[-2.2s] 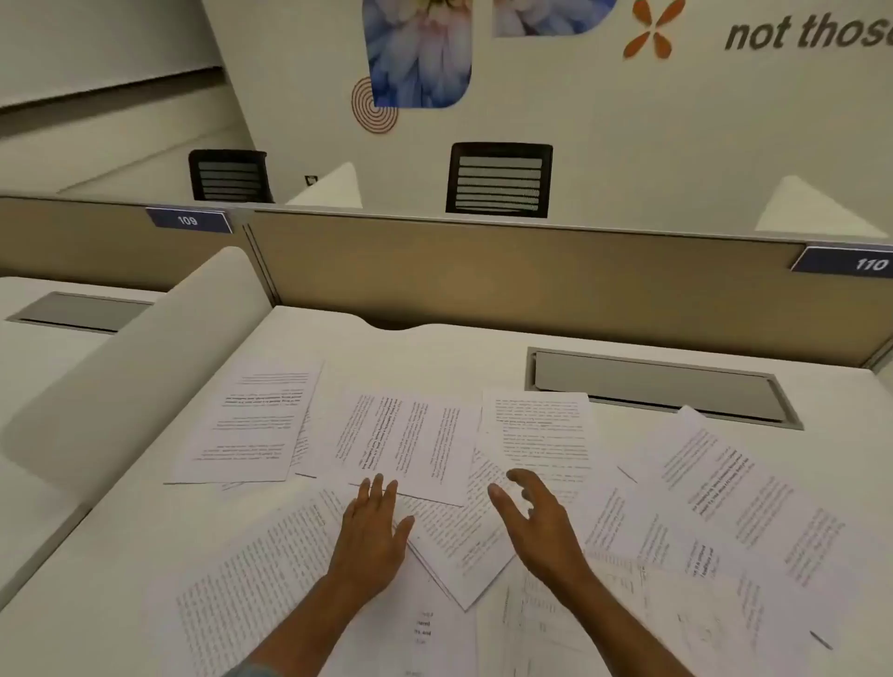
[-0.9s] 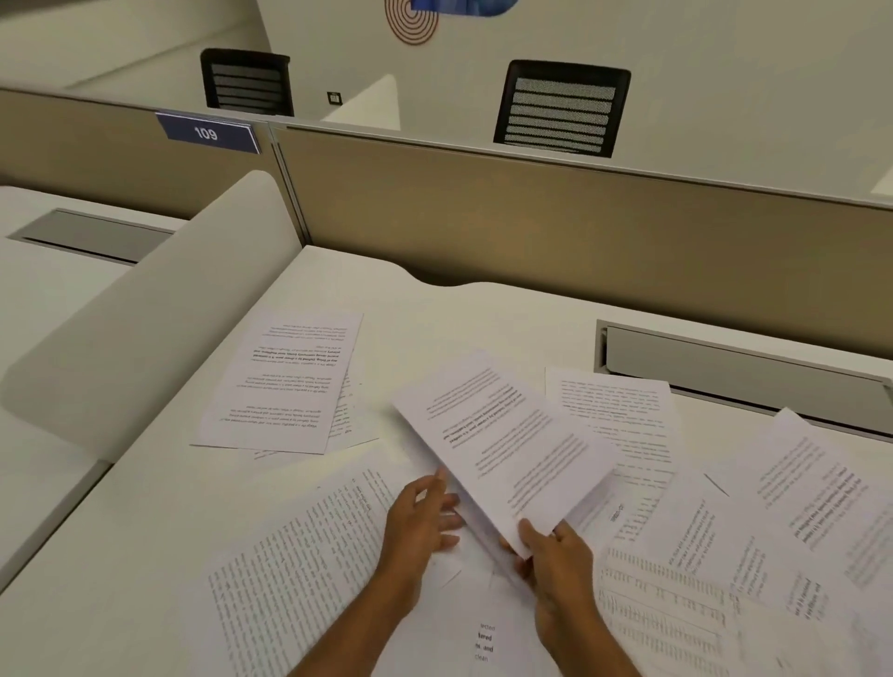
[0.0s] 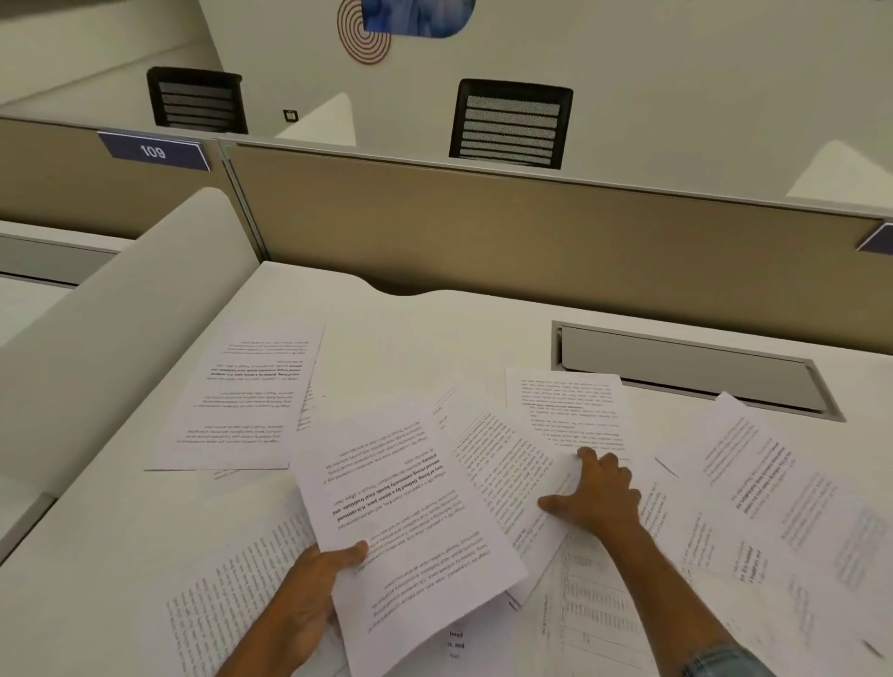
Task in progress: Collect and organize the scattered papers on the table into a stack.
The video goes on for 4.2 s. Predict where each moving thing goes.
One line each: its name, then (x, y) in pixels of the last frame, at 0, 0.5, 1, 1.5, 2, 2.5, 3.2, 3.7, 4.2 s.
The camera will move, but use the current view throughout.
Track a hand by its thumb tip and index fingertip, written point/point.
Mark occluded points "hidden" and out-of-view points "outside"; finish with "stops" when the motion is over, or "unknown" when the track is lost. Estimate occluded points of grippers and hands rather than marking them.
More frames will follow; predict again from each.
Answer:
printed sheet with bold paragraph: (402, 528) (403, 527) (400, 531) (426, 522) (471, 537) (317, 522) (286, 554) (281, 563) (325, 567)
densely printed text sheet: (495, 482) (504, 478) (502, 482) (530, 463) (565, 501) hidden hidden hidden hidden
densely printed text sheet: (251, 593) (251, 593) (251, 593) (251, 593) (251, 593) (251, 593) (369, 578) (381, 567) outside
left hand: (367, 550)/(365, 530) (375, 550)/(373, 532) (376, 549)/(373, 532) (400, 552)/(400, 534) (447, 551)/(438, 531) (275, 548)/(275, 518) (222, 570)/(241, 550) (218, 571)/(232, 548) (259, 592)/(267, 558)
right hand: (537, 497)/(582, 451) (539, 501)/(579, 456) (541, 504)/(574, 464) (604, 507)/(595, 495) (581, 605)/(578, 593) (493, 579)/(491, 574) (361, 600)/(362, 617) (357, 631)/(362, 614) (428, 552)/(401, 557)

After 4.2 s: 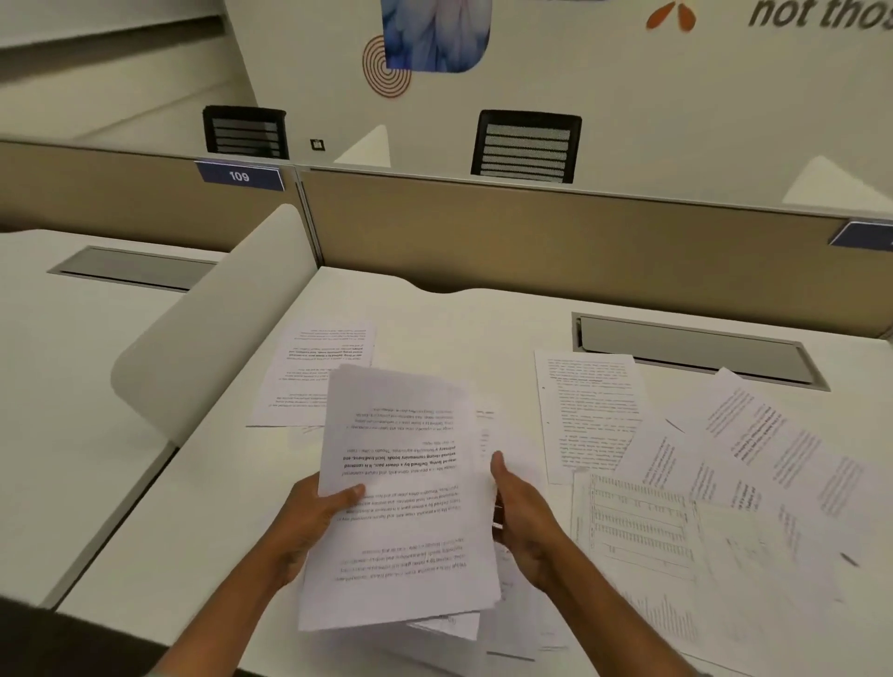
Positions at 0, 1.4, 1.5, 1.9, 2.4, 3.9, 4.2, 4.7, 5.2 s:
printed sheet with bold paragraph: (402, 491) (318, 503) (319, 506) (321, 512) (326, 503) (358, 504) (375, 515) (395, 531) (390, 530)
blank white sheet: (513, 614) (513, 614) (513, 614) (419, 500) (428, 501) (445, 472) (457, 487) hidden hidden
printed sheet with bold paragraph: (512, 520) (512, 520) (512, 520) (512, 520) (512, 520) (512, 520) (512, 520) (496, 539) (486, 531)
left hand: (369, 488)/(367, 471) (287, 526)/(304, 504) (287, 530)/(304, 508) (288, 532)/(302, 510) (296, 508)/(303, 490) (324, 513)/(327, 490) (339, 518)/(342, 491) (356, 526)/(349, 503) (352, 532)/(357, 510)
right hand: (493, 458)/(470, 466) (441, 521)/(438, 534) (435, 517)/(441, 529) (403, 520)/(402, 532) (425, 517)/(423, 501) (423, 511)/(429, 512) (436, 515)/(434, 506) (516, 531)/(555, 522) (494, 532)/(503, 523)

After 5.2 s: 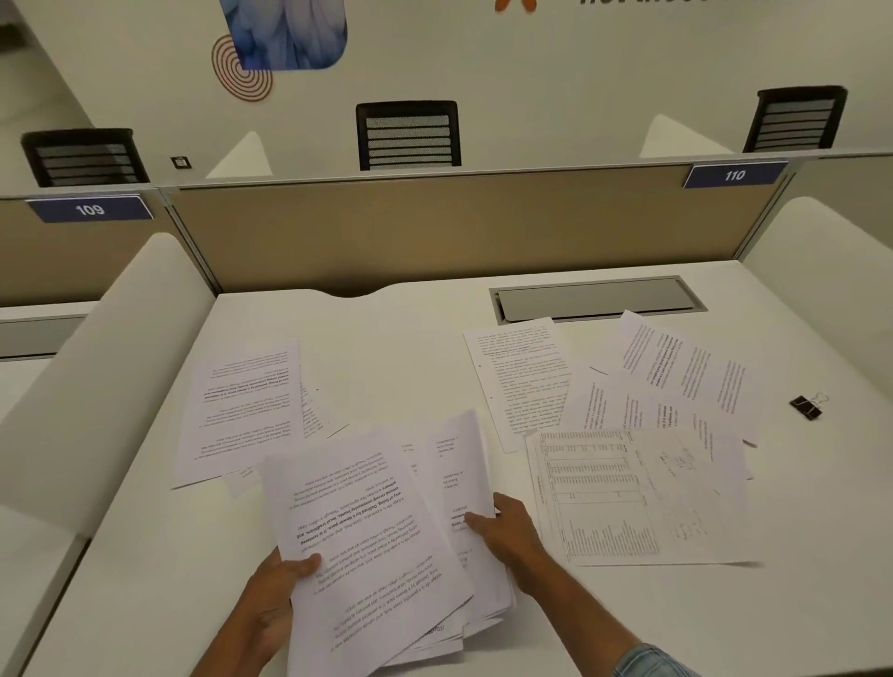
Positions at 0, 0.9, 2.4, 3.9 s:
printed sheet with bold paragraph: (363, 547) (360, 528) (291, 495) (180, 456)
printed sheet with bold paragraph: (458, 516) (495, 521) (296, 416) hidden
small bunch of printed sheets: (243, 410) (243, 410) (243, 410) (265, 377)
left hand: (323, 563)/(323, 539) (320, 557)/(320, 524) (275, 537)/(277, 505) (146, 475)/(142, 457)
right hand: (466, 515)/(472, 504) (500, 530)/(497, 512) (333, 521)/(329, 491) (298, 414)/(297, 406)

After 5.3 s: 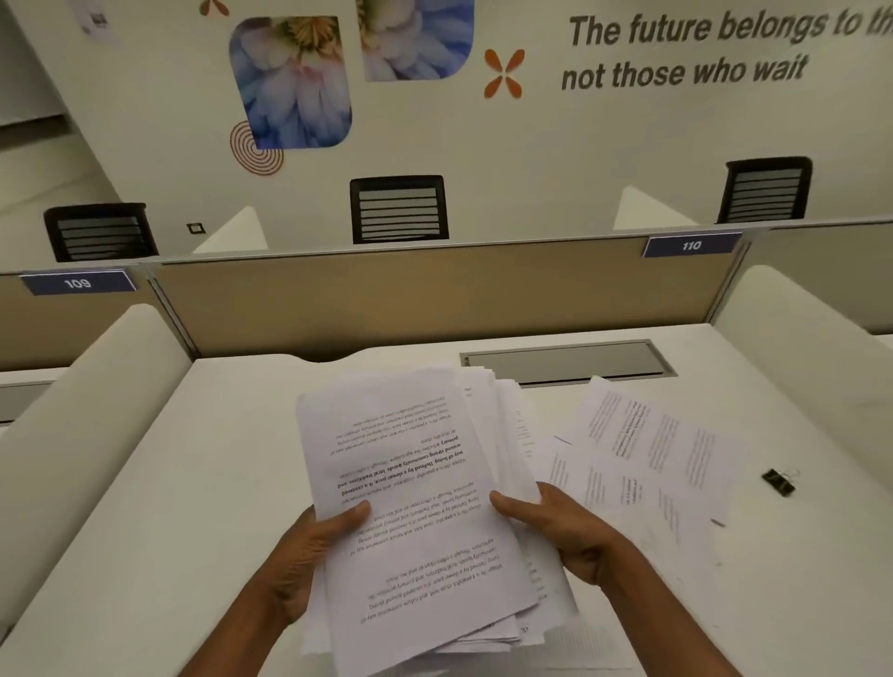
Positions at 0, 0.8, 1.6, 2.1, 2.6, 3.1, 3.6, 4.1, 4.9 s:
printed sheet with bold paragraph: (412, 514) (433, 559) (417, 513) (429, 513) (465, 530) (495, 534) (517, 548) (487, 536) (483, 537)
sheet with printed table: (593, 621) (593, 621) (678, 582) (668, 560) (693, 494) (714, 465) (761, 455) hidden hidden
printed sheet with bold paragraph: (635, 503) (635, 503) (635, 503) (635, 503) (635, 503) (635, 503) (635, 503) (606, 531) (601, 502)
left hand: (370, 511)/(375, 488) (406, 582)/(415, 547) (411, 548)/(397, 509) (416, 545)/(400, 509) (441, 557)/(429, 526) (466, 555)/(454, 527) (510, 583)/(478, 546) (467, 554)/(442, 532) (472, 563)/(451, 538)
right hand: (493, 495)/(480, 489) (467, 570)/(459, 542) (600, 570)/(587, 500) (599, 557)/(592, 503) (626, 493)/(613, 494) (596, 516)/(579, 504) (581, 540)/(565, 525) (646, 510)/(657, 462) (682, 491)/(672, 488)

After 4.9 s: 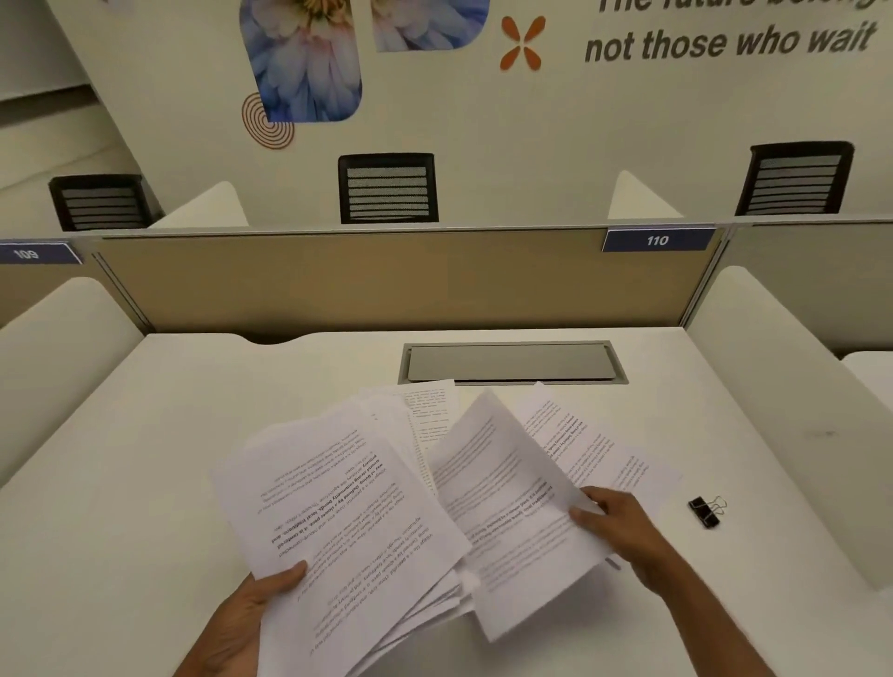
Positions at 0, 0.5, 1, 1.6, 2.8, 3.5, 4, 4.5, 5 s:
printed sheet with bold paragraph: (342, 544) (344, 549) (346, 553) (319, 518) (335, 492) (319, 489) (365, 488) (416, 488) (429, 483)
printed sheet with bold paragraph: (509, 514) (483, 574) hidden hidden hidden hidden hidden hidden hidden
text sheet with punched holes: (426, 416) (426, 416) (426, 416) (426, 416) (407, 438) (416, 432) (449, 468) (487, 422) hidden
right hand: (573, 515)/(564, 511) (468, 564)/(468, 562) (442, 531)/(425, 559) (416, 503)/(426, 498) (429, 419)/(462, 405) (464, 441)/(459, 433) (462, 476)/(456, 468) (475, 476)/(470, 470) (536, 461)/(545, 456)

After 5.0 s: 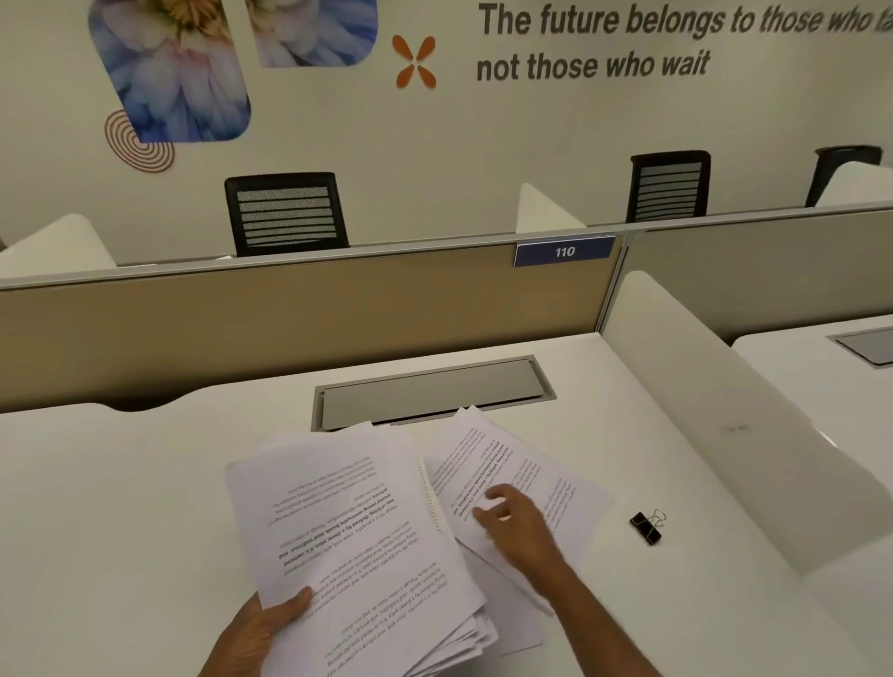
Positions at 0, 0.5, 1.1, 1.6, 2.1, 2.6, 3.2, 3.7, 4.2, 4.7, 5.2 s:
printed sheet with bold paragraph: (352, 561) (333, 565) (316, 577) (275, 606) hidden hidden hidden hidden hidden hidden hidden
printed sheets with bold paragraph: (516, 489) (495, 502) (493, 510) (436, 507) (271, 599) (235, 617) (230, 624) (226, 637) (267, 604) (277, 593) (309, 573)
blank white sheet: (502, 607) (502, 607) (502, 607) (502, 607) (502, 607) (502, 607) (434, 565) (444, 555) (401, 545) (395, 604) hidden
left hand: (315, 595)/(306, 560) (299, 596)/(281, 571) (284, 613)/(270, 586) (236, 641)/(238, 610) (182, 653)/(201, 626) (166, 666)/(173, 629) (170, 670)/(173, 639) outside/(163, 644) (177, 663)/(189, 616) (189, 644)/(195, 601) (232, 607)/(237, 568)
right hand: (472, 510)/(481, 501) (540, 513)/(570, 469) (566, 494)/(569, 498) (520, 541)/(516, 532) (376, 599)/(363, 601) (420, 569)/(442, 538) (462, 607)/(513, 560) (519, 578)/(510, 574) (445, 589)/(439, 576) (397, 618)/(379, 607) (397, 566)/(389, 549)

